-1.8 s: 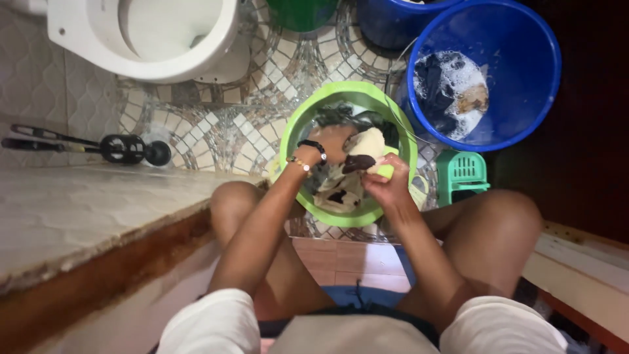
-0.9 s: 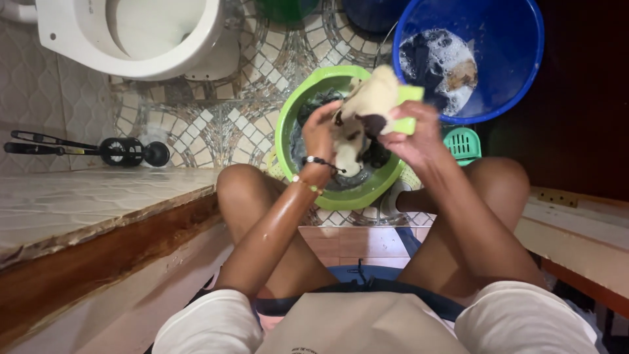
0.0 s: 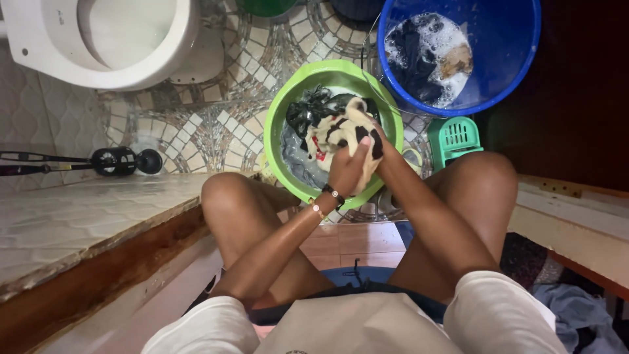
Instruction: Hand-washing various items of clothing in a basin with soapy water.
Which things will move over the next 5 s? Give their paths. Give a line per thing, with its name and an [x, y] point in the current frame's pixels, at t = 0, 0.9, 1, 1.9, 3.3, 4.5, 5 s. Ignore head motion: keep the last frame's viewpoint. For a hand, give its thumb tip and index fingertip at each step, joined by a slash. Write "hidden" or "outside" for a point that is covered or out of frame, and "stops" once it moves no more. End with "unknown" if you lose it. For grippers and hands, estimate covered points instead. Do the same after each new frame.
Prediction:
cream garment with black and red patches: [344, 141] [327, 154] [339, 149] [331, 147] [344, 135] [329, 124] [353, 148]
light green soap bar: [342, 139] [348, 124] [347, 126] [330, 145] [370, 113] [334, 129] [313, 162]
left hand: [359, 139]/[366, 153] [327, 123]/[326, 123] [336, 131]/[338, 125] [328, 117]/[326, 124] [338, 126]/[347, 113] [306, 77]/[307, 59] [325, 108]/[339, 105]
right hand: [360, 109]/[349, 113] [335, 113]/[338, 119] [344, 106]/[338, 118] [317, 158]/[322, 131] [356, 99]/[360, 101] [314, 142]/[317, 110] [306, 152]/[312, 128]

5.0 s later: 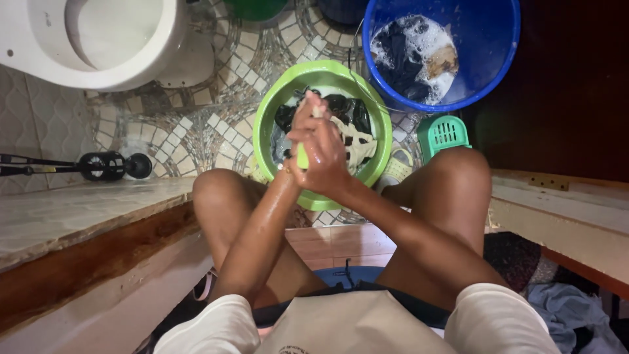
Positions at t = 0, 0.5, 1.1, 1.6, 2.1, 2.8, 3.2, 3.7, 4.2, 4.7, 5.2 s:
cream garment with black and red patches: [344, 143] [338, 148] [333, 146] [347, 128] [334, 155] [349, 138] [337, 151] [342, 150] [342, 150] [341, 160] [332, 140]
light green soap bar: [304, 155] [325, 117] [331, 138] [371, 75] [330, 96] [307, 146] [330, 110] [330, 121] [333, 127] [336, 132] hidden
left hand: [317, 106]/[330, 103] [270, 75]/[285, 97] [289, 67]/[324, 71] [331, 81]/[343, 75] [318, 85]/[333, 91] [327, 97]/[335, 88] [320, 98]/[342, 97] [335, 113]/[344, 109] [345, 134]/[348, 143] [351, 155]/[358, 162] [293, 78]/[300, 84]
right hand: [296, 146]/[301, 121] [309, 113]/[328, 99] [317, 149]/[321, 126] [353, 93]/[359, 61] [304, 102]/[316, 88] [296, 128]/[313, 115] [321, 98]/[338, 93] [319, 110]/[334, 105] [348, 104]/[353, 106] [335, 121]/[334, 127] [332, 130]/[334, 112]

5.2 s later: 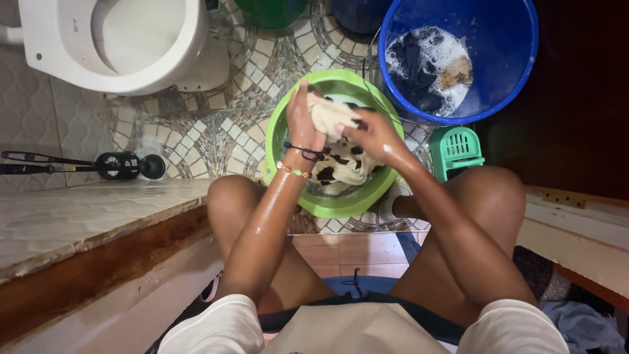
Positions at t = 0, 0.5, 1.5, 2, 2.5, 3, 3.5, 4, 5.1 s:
cream garment with black and red patches: [339, 146] [346, 158] [342, 146] [345, 149] [345, 130] [333, 137] [343, 169] [340, 150] [327, 136]
left hand: [302, 84]/[309, 90] [308, 76]/[316, 89] [335, 97]/[337, 104] [330, 113]/[324, 110] [329, 108]/[336, 112] [304, 108]/[319, 103] [329, 132]/[349, 142] [334, 109]/[343, 110] [329, 112]/[333, 118]
right hand: [339, 135]/[342, 117] [298, 132]/[318, 105] [342, 79]/[343, 100] [338, 112]/[337, 118] [356, 98]/[349, 100] [356, 118]/[343, 114] [338, 146]/[339, 134] [333, 131]/[334, 136] [302, 157]/[300, 152]

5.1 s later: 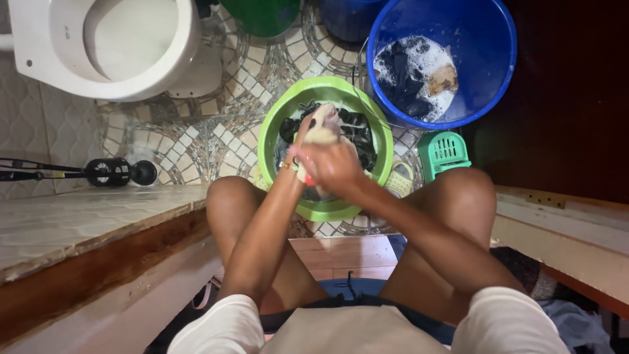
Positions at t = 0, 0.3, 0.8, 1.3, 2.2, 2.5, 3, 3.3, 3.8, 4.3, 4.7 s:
cream garment with black and red patches: [322, 138] [325, 151] [343, 147] [338, 140] [343, 131] [335, 149] [320, 139] [344, 159] [339, 154] [333, 149] [331, 154]
left hand: [324, 115]/[327, 121] [316, 107]/[325, 111] [358, 137]/[344, 153] [327, 126]/[337, 128] [352, 144]/[357, 146] [305, 113]/[331, 113] [303, 121]/[320, 121] [342, 150]/[345, 144] [328, 122]/[341, 124] [315, 115]/[323, 127] [296, 101]/[308, 120]
right hand: [299, 157]/[296, 152] [323, 104]/[321, 115] [333, 111]/[328, 109] [300, 175]/[310, 171] [346, 99]/[337, 98] [329, 136]/[328, 124] [314, 115]/[320, 128] [326, 121]/[323, 124] [335, 150]/[334, 128] [307, 167]/[317, 157] [347, 126]/[336, 139]

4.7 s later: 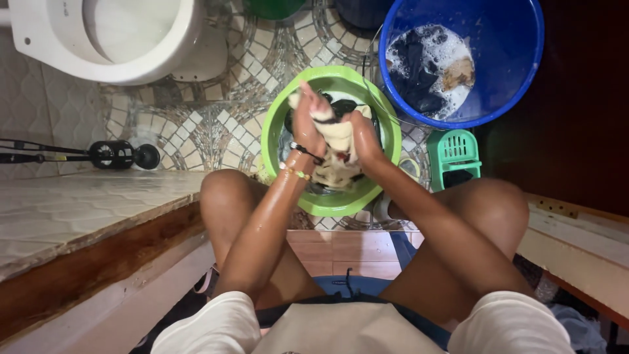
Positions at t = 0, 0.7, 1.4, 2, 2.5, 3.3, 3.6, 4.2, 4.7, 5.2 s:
cream garment with black and red patches: [334, 143] [333, 120] [335, 131] [330, 128] [324, 141] [317, 169] [324, 169] [322, 170] [342, 170] [353, 176]
light green soap bar: [302, 131] [302, 131] [302, 131] [298, 128] [349, 108] [336, 131] [336, 124] [328, 128] [347, 147] [384, 125]
left hand: [301, 85]/[312, 106] [310, 85]/[323, 79] [331, 141]/[335, 140] [315, 134]/[318, 129] [324, 132]/[324, 127] [317, 139]/[314, 136] [314, 140]/[313, 138] [309, 114]/[319, 112] [337, 85]/[358, 92] [342, 100]/[359, 102]
right hand: [353, 114]/[340, 127] [346, 85]/[354, 78] [308, 130]/[307, 111] [304, 141]/[306, 125] [347, 114]/[360, 102] [335, 141]/[346, 122] [336, 138]/[347, 118] [317, 117]/[329, 109] [331, 123]/[353, 100] [349, 115]/[358, 100]

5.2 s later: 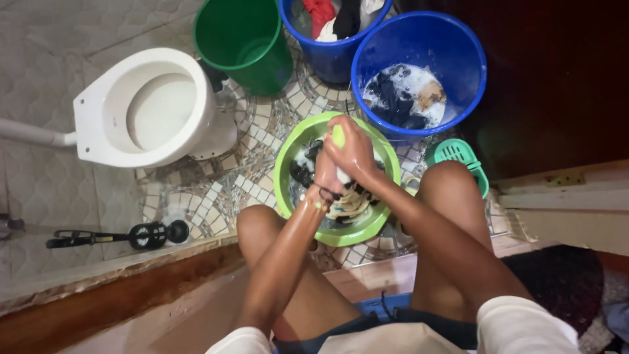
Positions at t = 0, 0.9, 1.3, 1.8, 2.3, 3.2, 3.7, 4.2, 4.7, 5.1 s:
cream garment with black and red patches: [347, 197] [343, 191] [342, 181] [331, 181] [331, 183] [335, 177] [338, 178] [334, 161] [335, 157] [340, 167]
light green soap bar: [338, 137] [337, 145] hidden hidden hidden hidden hidden hidden [325, 169] [325, 169]
left hand: [325, 137]/[339, 136] [359, 171]/[367, 183] [318, 151]/[332, 157] [295, 129]/[304, 138] [310, 137]/[316, 139] [300, 124]/[317, 119] [330, 129]/[336, 126] [287, 125]/[280, 123] [286, 127]/[288, 126] [306, 140]/[309, 137]
right hand: [324, 143]/[328, 130] [328, 129]/[336, 146] [325, 145]/[328, 156] [302, 155]/[304, 143] [303, 129]/[315, 143] [323, 138]/[331, 141] [341, 136]/[330, 131] [363, 121]/[360, 111] [370, 103]/[359, 98] [370, 113]/[358, 111]

